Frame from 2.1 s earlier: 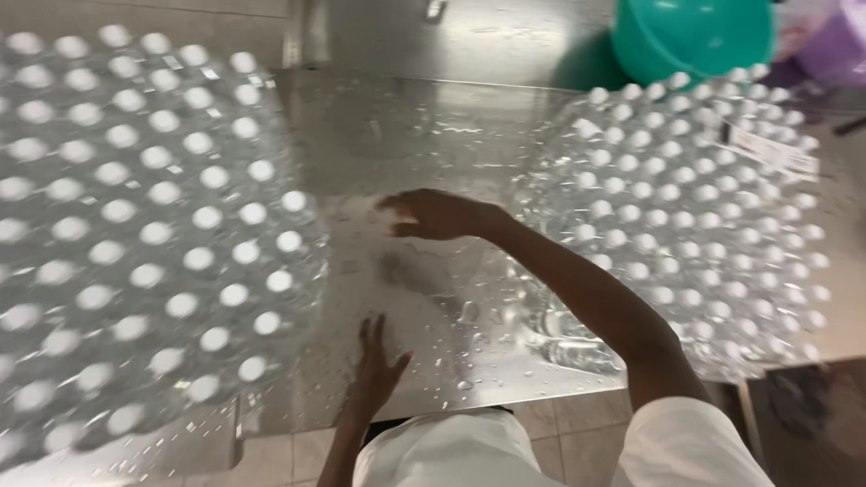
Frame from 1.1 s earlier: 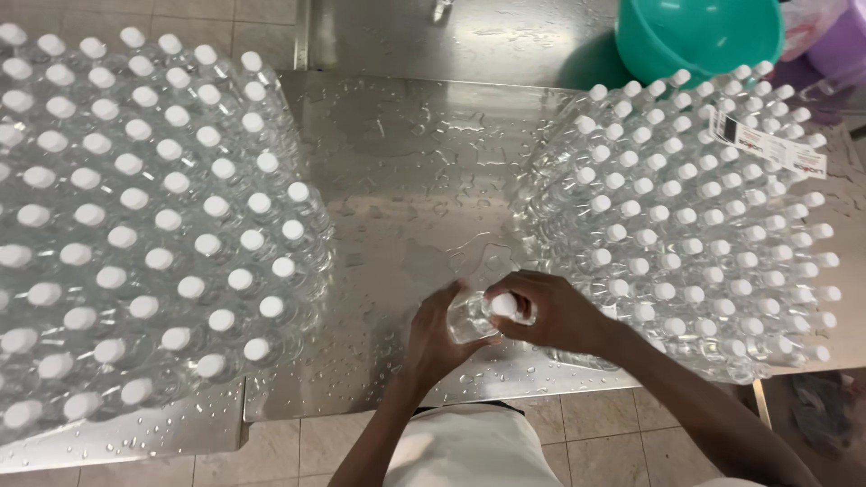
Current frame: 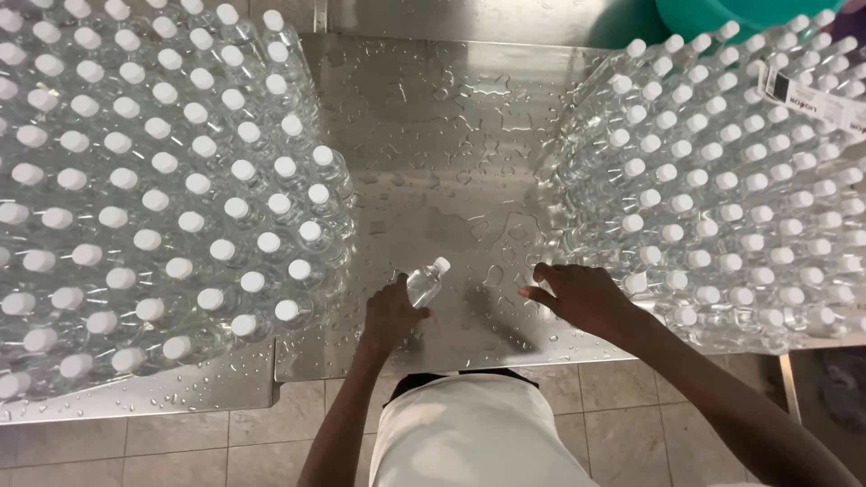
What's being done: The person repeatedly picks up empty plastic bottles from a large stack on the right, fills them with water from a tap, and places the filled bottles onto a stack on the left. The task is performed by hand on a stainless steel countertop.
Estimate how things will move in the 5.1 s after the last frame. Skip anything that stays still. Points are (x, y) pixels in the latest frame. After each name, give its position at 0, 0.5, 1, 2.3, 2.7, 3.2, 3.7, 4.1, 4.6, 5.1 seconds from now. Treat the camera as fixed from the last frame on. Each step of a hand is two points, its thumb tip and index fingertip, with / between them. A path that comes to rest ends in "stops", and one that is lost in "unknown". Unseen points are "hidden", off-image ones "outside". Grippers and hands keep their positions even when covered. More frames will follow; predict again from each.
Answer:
clear plastic bottle with white cap: (421, 287) (433, 284) (460, 317) (434, 263) (381, 158) (340, 157) stops
clear plastic bottle with white cap: (587, 162) (587, 162) (587, 162) (587, 162) (587, 162) (587, 162) (583, 168) (531, 214) (447, 290) (459, 291)
left hand: (429, 312)/(407, 283) (444, 312)/(421, 280) (466, 352)/(466, 301) (441, 271)/(444, 238) (428, 285)/(392, 247) (432, 331)/(409, 295) (436, 323)/(419, 289) (498, 296)/(462, 240) (464, 309)/(448, 258) (467, 317)/(461, 266)
right hand: (527, 290)/(540, 283) (509, 299)/(512, 282) (494, 307)/(497, 292) (468, 225)/(479, 242) (364, 138)/(374, 126) (325, 145)/(322, 118) (595, 150)/(608, 136) (533, 204)/(538, 185) (492, 290)/(487, 265) (509, 306)/(507, 260)

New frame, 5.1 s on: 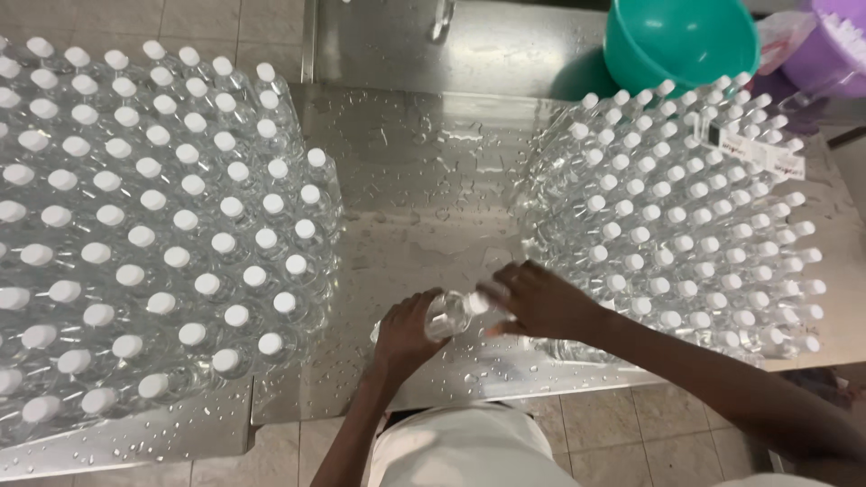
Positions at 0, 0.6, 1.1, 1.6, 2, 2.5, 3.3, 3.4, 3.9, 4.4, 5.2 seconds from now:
clear plastic bottle with white cap: (441, 315) (449, 326) (450, 341) (449, 306) (414, 251) (323, 150) (311, 153) stops
clear plastic bottle with white cap: (552, 158) (552, 158) (552, 158) (552, 158) (552, 158) (552, 158) (552, 158) (552, 158) (525, 180) (459, 274) (437, 301)
left hand: (449, 341)/(442, 291) (462, 355)/(456, 309) (462, 374)/(463, 314) (448, 325)/(450, 290) (449, 269)/(424, 220) (439, 362)/(399, 308) (435, 340)/(413, 295) (438, 343)/(417, 298) (467, 323)/(446, 279) (480, 304)/(452, 269) (451, 328)/(434, 300)
right hand: (489, 326)/(485, 283) (482, 331)/(483, 294) (481, 333)/(489, 312) (466, 273)/(488, 295) (448, 218)/(449, 223) (315, 135)/(320, 125) (520, 146)/(525, 131) (566, 135)/(577, 120) (532, 162)/(540, 146) (483, 239)/(482, 230) (485, 282)/(478, 257)

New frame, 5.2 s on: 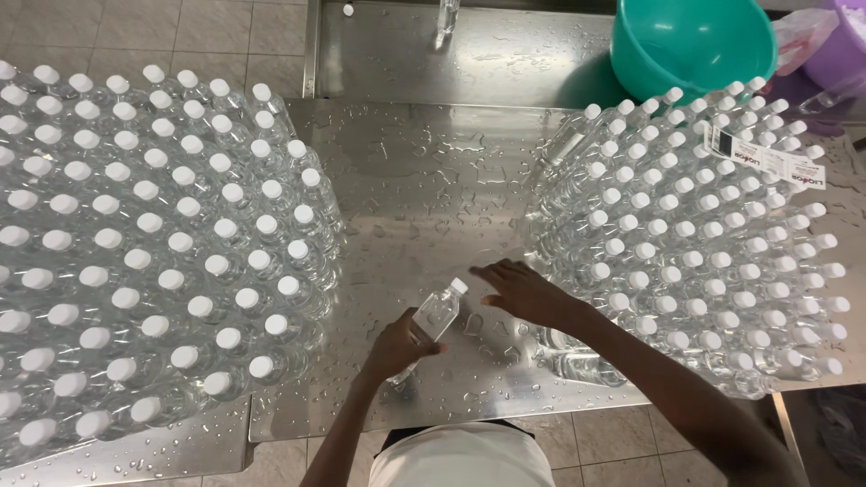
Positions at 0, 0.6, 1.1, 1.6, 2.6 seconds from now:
clear plastic bottle with white cap: (433, 318) (446, 339) (433, 373) (433, 407) (375, 184)
left hand: (446, 347)/(430, 316) (447, 376)/(443, 329) (436, 407)/(447, 366) (423, 429)/(471, 424) (409, 317)/(374, 276)
right hand: (480, 300)/(474, 274) (479, 310)/(498, 322) (471, 347)/(507, 358) (485, 388)/(496, 367) (368, 164)/(371, 151)

